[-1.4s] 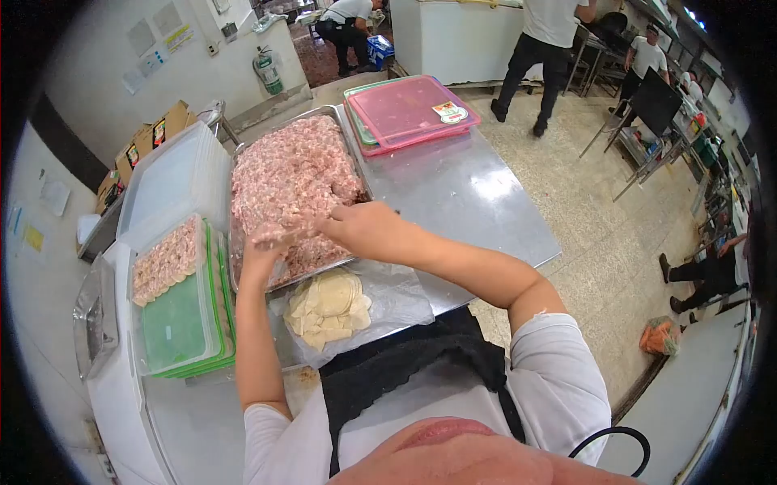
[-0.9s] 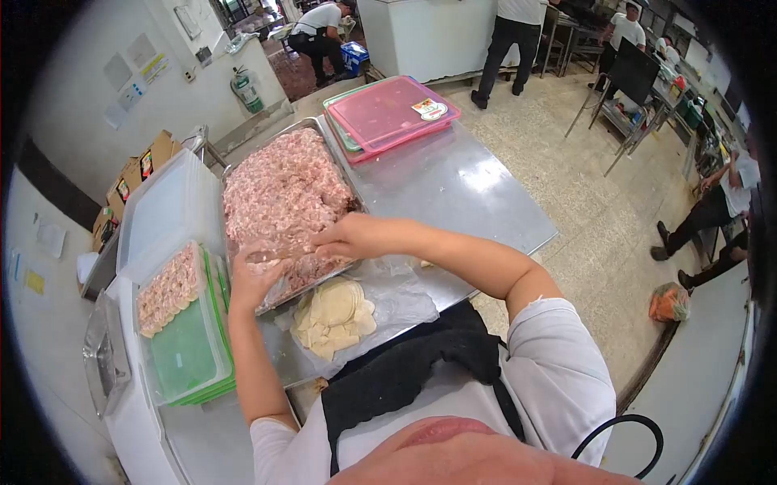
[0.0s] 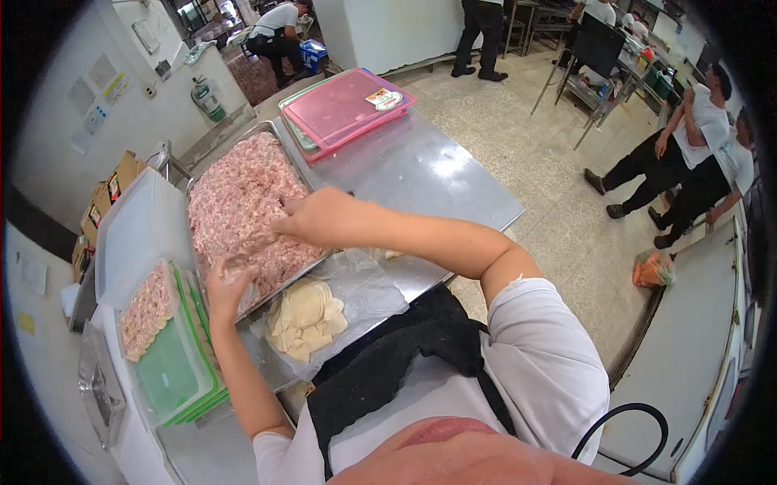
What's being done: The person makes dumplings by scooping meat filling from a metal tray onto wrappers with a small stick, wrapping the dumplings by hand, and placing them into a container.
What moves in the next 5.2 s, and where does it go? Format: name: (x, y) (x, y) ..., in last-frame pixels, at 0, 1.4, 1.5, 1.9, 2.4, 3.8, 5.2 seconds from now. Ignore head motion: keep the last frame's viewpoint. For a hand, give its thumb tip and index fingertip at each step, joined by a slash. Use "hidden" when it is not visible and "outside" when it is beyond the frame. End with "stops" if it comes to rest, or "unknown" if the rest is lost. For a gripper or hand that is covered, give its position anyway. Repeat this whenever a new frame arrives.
small flat filling stick: (257, 246) (253, 242) (244, 234) (258, 236) (262, 241) (266, 290) (262, 247)
meat dumpling in pale wrapper: (233, 268) (145, 323) (137, 334) (168, 319) (166, 318) (173, 317) (173, 317)
meat dumpling in pale wrapper: hidden hidden hidden hidden hidden (268, 310) (169, 336)
left hand: (251, 268)/(239, 259) (162, 331)/(144, 321) (149, 338)/(130, 327) (174, 324)/(148, 296) (172, 319)/(146, 288) (257, 312)/(258, 307) (150, 325)/(154, 318)
right hand: (289, 238)/(279, 226) (277, 236)/(274, 225) (271, 230)/(269, 219) (275, 229)/(275, 218) (272, 236)/(274, 227) (272, 280)/(285, 268) (279, 239)/(297, 249)

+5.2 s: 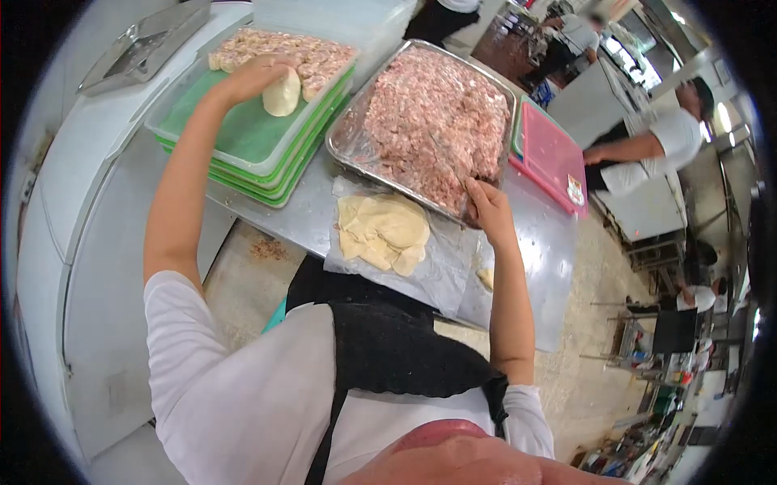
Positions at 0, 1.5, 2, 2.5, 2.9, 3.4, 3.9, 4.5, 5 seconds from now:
small flat filling stick: (449, 161) (470, 157) (452, 194) (485, 173) (451, 183) (467, 170) (467, 166) (442, 190) (418, 178)
meat dumpling in pale wrapper: (282, 93) (429, 142) (418, 172) (422, 154) (422, 166) (350, 104) (293, 89) stops
left hand: (286, 64)/(291, 66) (426, 126)/(436, 116) (425, 193)/(431, 168) (434, 178)/(444, 144) (433, 180)/(438, 154) (364, 134)/(365, 99) (300, 87)/(310, 43) (397, 220)/(396, 210) (384, 205)/(384, 200)
right hand: (469, 177)/(464, 197) (496, 194)/(491, 185) (473, 216)/(470, 203) (514, 203)/(512, 194) (490, 208)/(490, 192) (495, 202)/(493, 187) (491, 192)/(486, 191) (468, 193)/(477, 196) (439, 176)/(447, 187)

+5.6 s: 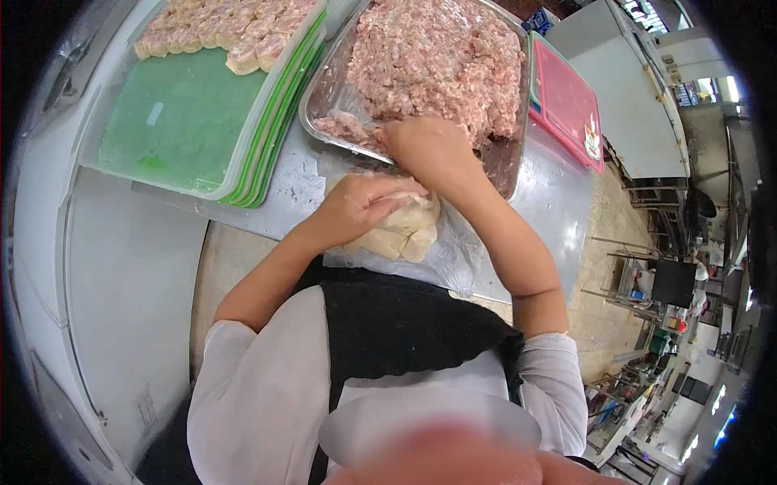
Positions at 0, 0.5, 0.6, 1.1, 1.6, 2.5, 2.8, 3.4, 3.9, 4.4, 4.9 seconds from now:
small flat filling stick: (362, 135) (465, 114) (458, 124) (471, 145) (473, 147) (512, 136) (471, 147) (478, 158) (464, 118) (462, 117) (466, 145)
meat dumpling in pale wrapper: (406, 201) (431, 103) (434, 105) (431, 117) (426, 128) (427, 123) (431, 130) (438, 140) (314, 64) (212, 64) (217, 64)
left hand: (404, 198)/(417, 187) (398, 75)/(429, 62) (387, 72)/(431, 66) (384, 68)/(432, 78) (443, 159)/(466, 114) (443, 145)/(450, 101) (444, 150)/(449, 115) (466, 176)/(469, 121) (345, 102)/(319, 39) (222, 63)/(212, 4) (392, 175)/(398, 132)
right hand: (390, 138)/(401, 137) (485, 133)/(482, 119) (482, 153)/(482, 135) (513, 189)/(511, 169) (513, 191)/(504, 181) (543, 169)/(539, 157) (510, 180)/(507, 158) (518, 199)/(509, 178) (495, 148)/(491, 133) (483, 143)/(484, 130) (509, 150)/(511, 147)

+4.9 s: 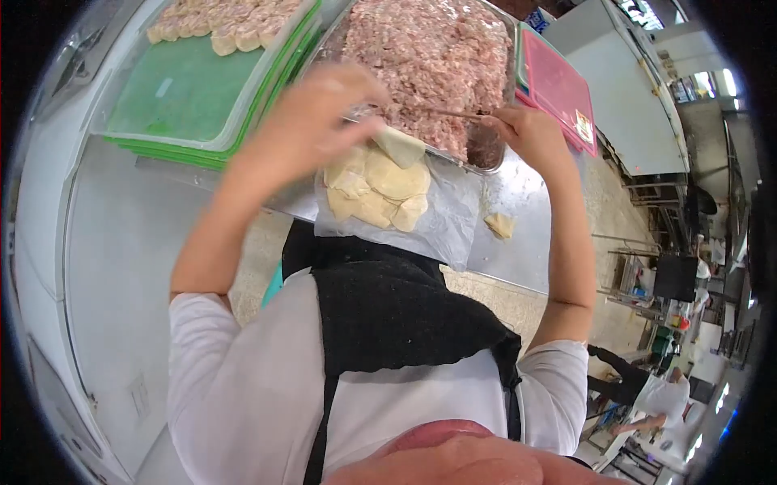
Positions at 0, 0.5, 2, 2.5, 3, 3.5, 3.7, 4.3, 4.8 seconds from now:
small flat filling stick: (452, 114) (450, 146) (444, 98) (444, 140) (450, 107) (449, 129) (466, 137) (452, 128) (453, 105)
meat dumpling in pale wrapper: (399, 145) (354, 104) (379, 73) (354, 55) (394, 87) (362, 51) (367, 72) (406, 84) (396, 81)
left hand: (375, 124)/(380, 87) (354, 107)/(358, 100) (334, 31)/(389, 34) (376, 65)/(367, 24) (414, 108)/(408, 73) (385, 63)/(368, 34) (389, 94)/(364, 50) (428, 120)/(428, 88) (410, 104)/(406, 86)
right hand: (492, 116)/(495, 115) (471, 156)/(481, 160) (485, 123)/(480, 107) (469, 149)/(479, 155) (497, 129)/(491, 117) (479, 140)/(476, 123) (492, 136)/(501, 137) (477, 141)/(472, 127) (491, 130)/(490, 117)

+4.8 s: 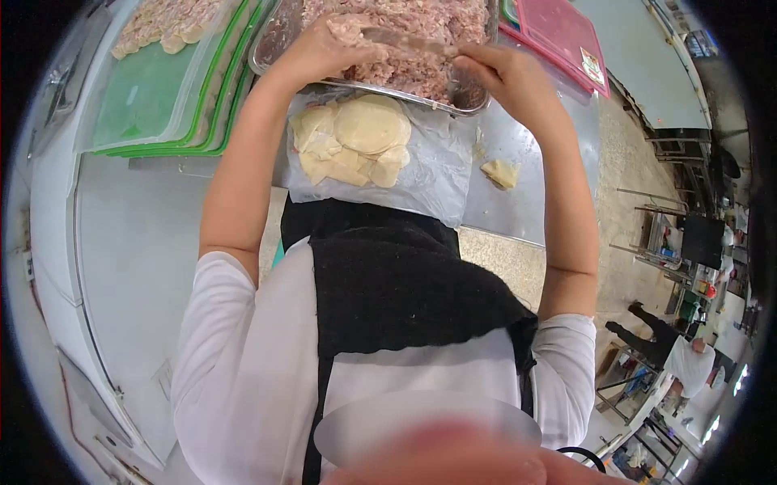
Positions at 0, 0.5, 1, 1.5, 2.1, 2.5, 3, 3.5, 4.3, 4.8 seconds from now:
small flat filling stick: (410, 42) (432, 20) (413, 44) (394, 26) (402, 29) (391, 16) (446, 54) (442, 84) (435, 96) (426, 37)
meat dumpling in pale wrapper: (353, 32) (335, 26) (347, 39) (337, 35) (120, 60) (154, 43) stops
meat dumpling in pale wrapper: hidden hidden hidden hidden hidden hidden (332, 114) (349, 114) (355, 90) (392, 84)
left hand: (368, 52)/(365, 34) (365, 39)/(360, 5) (361, 59)/(357, 36) (357, 47)/(352, 21) (127, 68)/(112, 44) (161, 51)/(139, 19) (306, 102)/(307, 83) (332, 105)/(331, 99) (353, 70)/(357, 68) (371, 76)/(382, 67)
right hand: (459, 63)/(458, 49) (480, 57)/(477, 47) (457, 60)/(451, 45) (457, 68)/(453, 50) (427, 40)/(431, 31) (429, 36)/(433, 27) (469, 57)/(491, 62) (474, 85)/(479, 92) (467, 96)/(488, 100) (413, 79)/(417, 78)

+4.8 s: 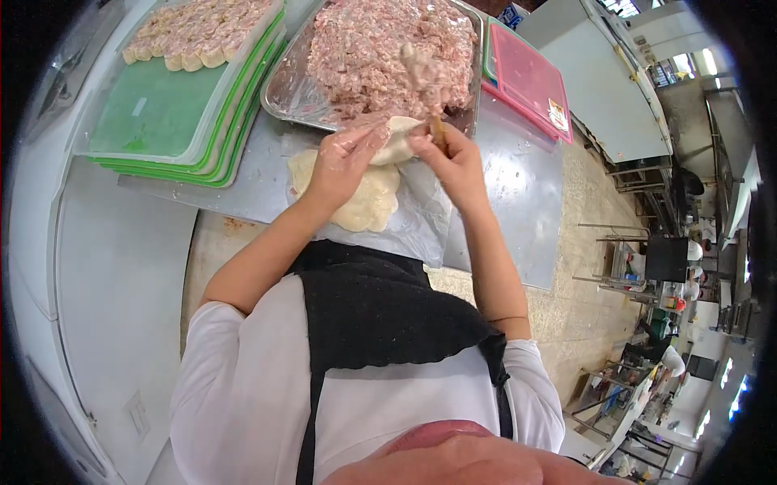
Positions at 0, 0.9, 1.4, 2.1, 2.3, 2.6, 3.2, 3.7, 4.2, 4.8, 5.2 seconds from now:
small flat filling stick: (429, 99) (437, 154) (406, 141) (427, 100) (473, 100) (476, 134) (431, 105) (431, 112) (464, 99) (408, 113) (411, 100)
meat dumpling in pale wrapper: (396, 139) (328, 72) (326, 77) (380, 73) (430, 77) (400, 93) (368, 80) (382, 87) (390, 93) (347, 88) (360, 86)
left hand: (381, 131)/(389, 123) (278, 47)/(330, 43) (281, 51)/(327, 48) (373, 36)/(384, 34) (416, 71)/(421, 40) (408, 119)/(420, 80) (384, 93)/(384, 66) (392, 101)/(400, 81) (409, 106)/(412, 68) (367, 107)/(376, 75) (373, 102)/(372, 84)
right hand: (415, 137)/(415, 135) (469, 150)/(484, 154) (433, 142)/(448, 149) (462, 134)/(464, 127) (501, 133)/(497, 129) (502, 168)/(497, 163) (453, 124)/(456, 122) (460, 140)/(454, 129) (484, 126)/(482, 121) (442, 146)/(434, 130) (443, 122)/(448, 117)

